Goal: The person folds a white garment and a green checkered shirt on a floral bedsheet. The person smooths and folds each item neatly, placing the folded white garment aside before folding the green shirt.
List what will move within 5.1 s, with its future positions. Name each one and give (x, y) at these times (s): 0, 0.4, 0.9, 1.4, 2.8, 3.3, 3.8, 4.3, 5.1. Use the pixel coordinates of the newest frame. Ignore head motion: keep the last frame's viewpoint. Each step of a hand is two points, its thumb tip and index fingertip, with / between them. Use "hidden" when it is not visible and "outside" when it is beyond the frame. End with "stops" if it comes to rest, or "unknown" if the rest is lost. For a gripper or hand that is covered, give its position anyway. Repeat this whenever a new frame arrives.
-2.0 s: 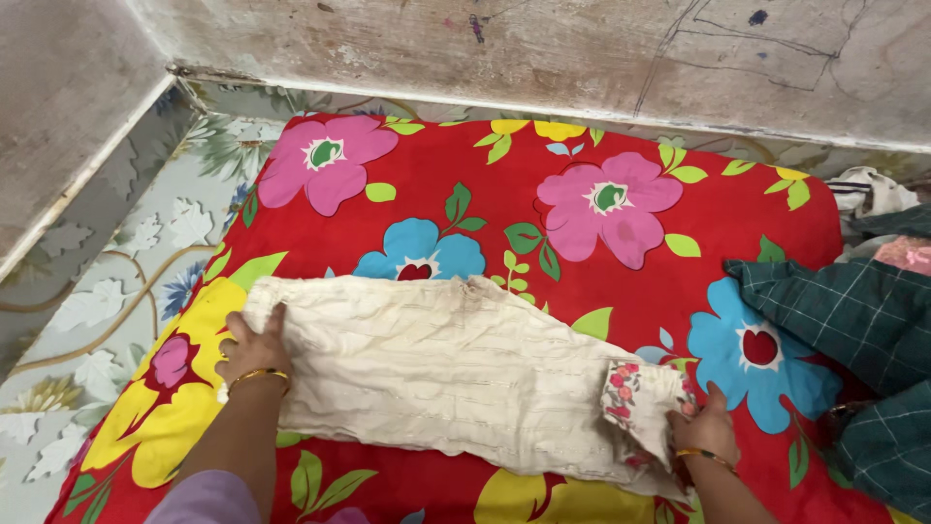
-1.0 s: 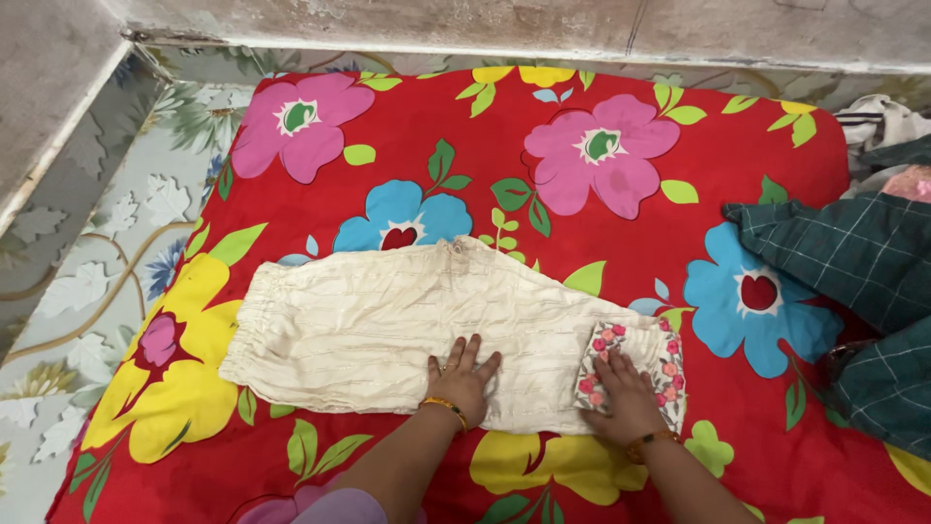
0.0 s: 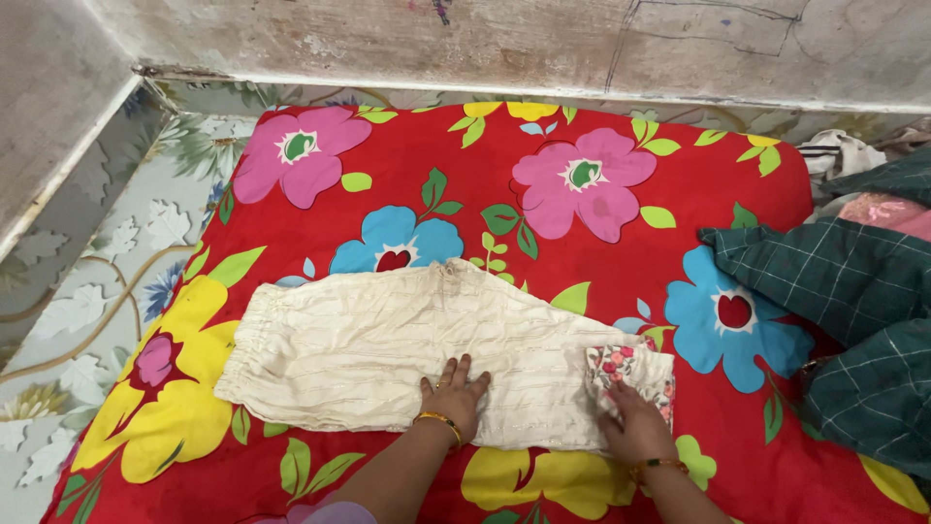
white pants with floral cuffs: (439, 355) (423, 352) (420, 349) (418, 350) (415, 350) (416, 354) (409, 351) (383, 352) (380, 356)
left hand: (463, 419)/(487, 373) (486, 383)/(490, 360) (511, 371)/(486, 339) (536, 408)/(517, 338) (492, 388)/(490, 379) (527, 423)/(498, 365) (532, 367)/(509, 340) (475, 349)/(480, 344) (450, 359)/(428, 322)
right hand: (599, 413)/(608, 383) (548, 404)/(549, 366) (553, 402)/(560, 362) (549, 406)/(566, 360) (545, 398)/(548, 352) (583, 382)/(623, 364) (556, 361)/(563, 348) (525, 372)/(519, 350) (471, 398)/(482, 349)

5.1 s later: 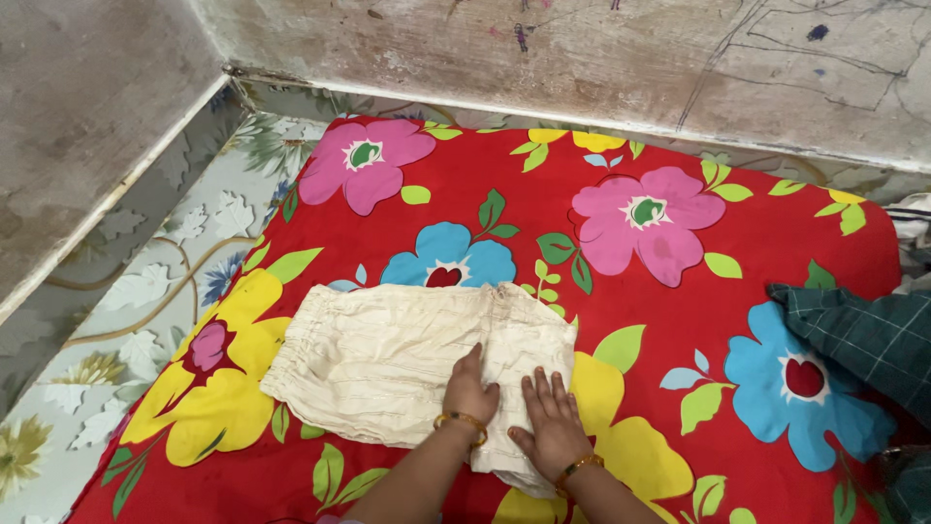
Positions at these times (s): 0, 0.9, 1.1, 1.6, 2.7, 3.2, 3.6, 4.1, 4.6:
white pants with floral cuffs: (425, 371) (425, 368) (426, 368) (430, 371) (458, 374) stops
left hand: (494, 385)/(475, 343) (543, 454)/(521, 376) (543, 461)/(519, 374) (555, 464)/(514, 366) (520, 362)/(486, 324) (558, 432)/(527, 347) (548, 450)/(521, 354) (556, 443)/(517, 355) (552, 442)/(517, 354)
right hand: (512, 430)/(528, 379) (529, 418)/(539, 377) (550, 399)/(561, 365) (556, 406)/(562, 395) (564, 376)/(560, 343) (549, 360)/(537, 325) (544, 368)/(535, 337) (541, 368)/(578, 344) (540, 367)/(575, 347)

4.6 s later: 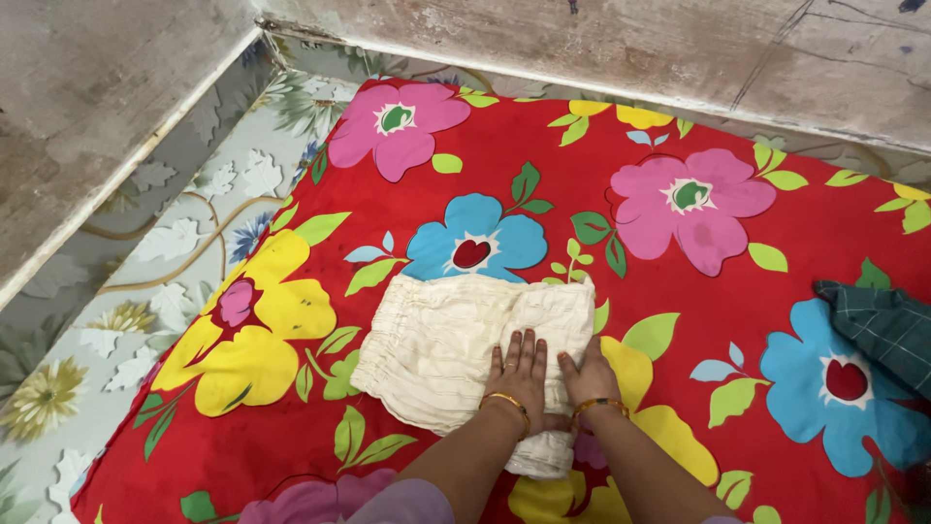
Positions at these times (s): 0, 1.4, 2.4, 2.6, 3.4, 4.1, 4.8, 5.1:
white pants with floral cuffs: (474, 361) (536, 362) (490, 356) (493, 358) (557, 358) (569, 366) (574, 370) (572, 374)
left hand: (570, 431)/(539, 339) (542, 324)/(558, 327) (458, 325)/(430, 292) (502, 338)/(464, 293) (582, 395)/(542, 311) (485, 378)/(480, 322) (488, 345)/(481, 354) (494, 341)/(453, 321)
right hand: (561, 354)/(598, 336) (578, 351)/(578, 328) (519, 383)/(532, 350) (518, 394)/(537, 403) (587, 353)/(606, 318) (563, 438)/(616, 347) (660, 370)/(666, 386) (648, 367)/(697, 351)

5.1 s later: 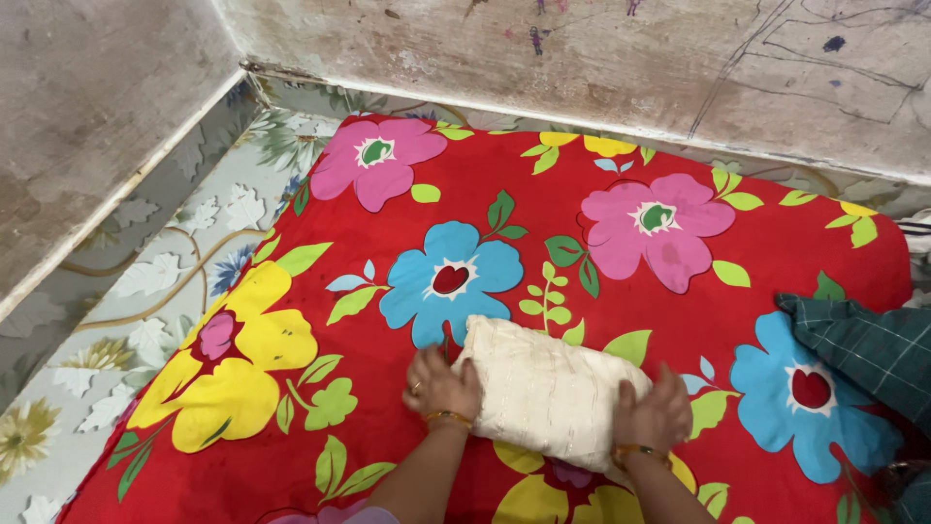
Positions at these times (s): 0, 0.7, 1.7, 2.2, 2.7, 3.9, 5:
white pants with floral cuffs: (550, 393) (538, 393) (548, 390) (541, 382) (541, 378) (548, 327) (458, 295)
left hand: (473, 363)/(433, 344) (545, 407)/(498, 342) (497, 369)/(484, 364) (514, 446)/(536, 376) (520, 401)/(536, 366) (525, 342)/(536, 312) (442, 324)/(450, 286)
right hand: (623, 383)/(668, 365) (570, 404)/(621, 372) (607, 385)/(627, 404) (552, 456)/(563, 378) (566, 420)/(560, 375) (580, 347)/(568, 311) (495, 318)/(479, 280)

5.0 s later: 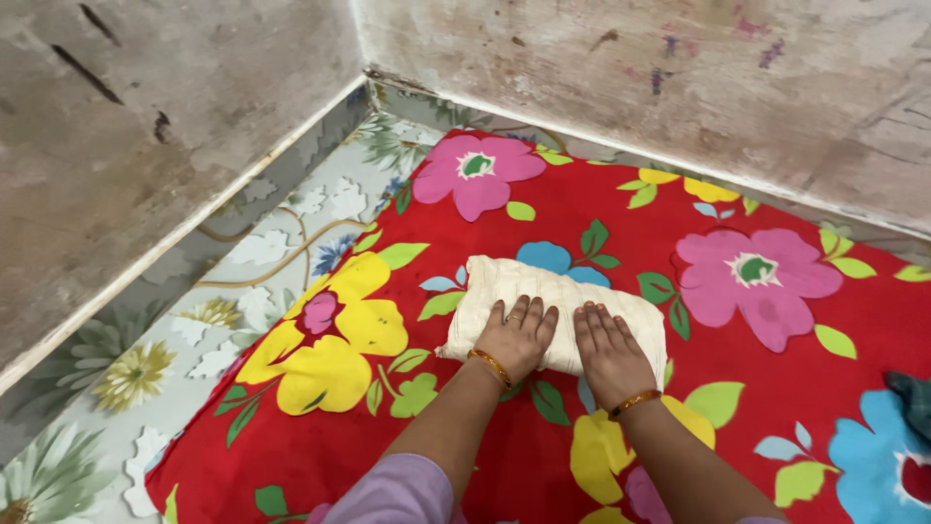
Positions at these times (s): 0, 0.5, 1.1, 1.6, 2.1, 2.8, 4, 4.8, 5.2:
white pants with floral cuffs: (559, 317) (483, 295) (413, 292) (394, 300) (386, 304) (390, 306) (396, 306) (398, 323) (398, 323)
left hand: (538, 342)/(551, 307) (470, 321)/(475, 286) (405, 317)/(404, 284) (397, 326)/(393, 290) (401, 325)/(391, 290) (437, 351)/(402, 306) (432, 341)/(388, 294) (487, 338)/(459, 280) (531, 332)/(509, 276)
right hand: (593, 347)/(583, 307) (519, 314)/(504, 280) (451, 300)/(430, 273) (433, 299)/(404, 281) (429, 294)/(397, 285) (446, 306)/(406, 289) (418, 331)/(412, 288) (491, 315)/(495, 277) (545, 320)/(557, 283)

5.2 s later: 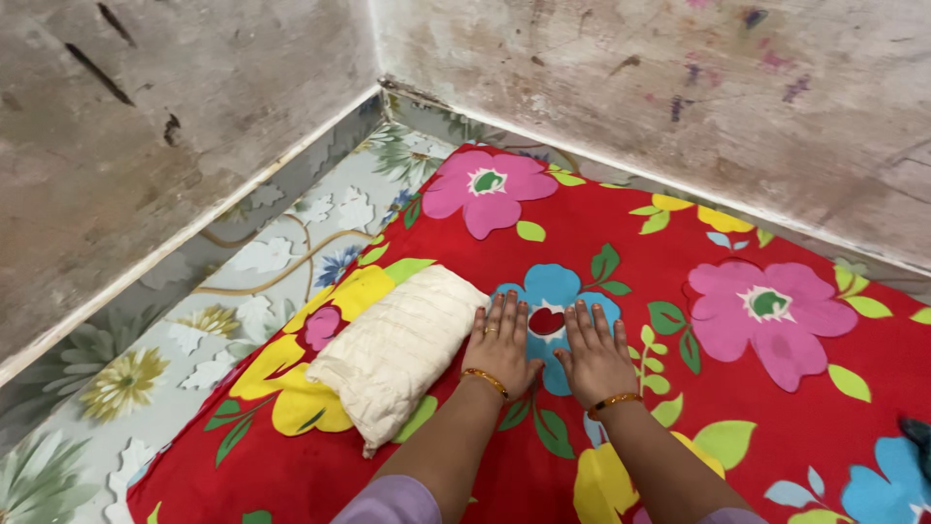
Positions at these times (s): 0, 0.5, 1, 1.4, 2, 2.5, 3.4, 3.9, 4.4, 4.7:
left hand: (541, 361)/(521, 301) (597, 366)/(585, 308) (650, 383)/(638, 322) (706, 417)/(704, 344) (861, 495)/(888, 419) outside outside outside outside outside
right hand: (556, 348)/(569, 310) (610, 363)/(629, 327) (657, 383)/(682, 349) (717, 408)/(746, 372) (861, 482)/(905, 447) outside outside outside outside outside

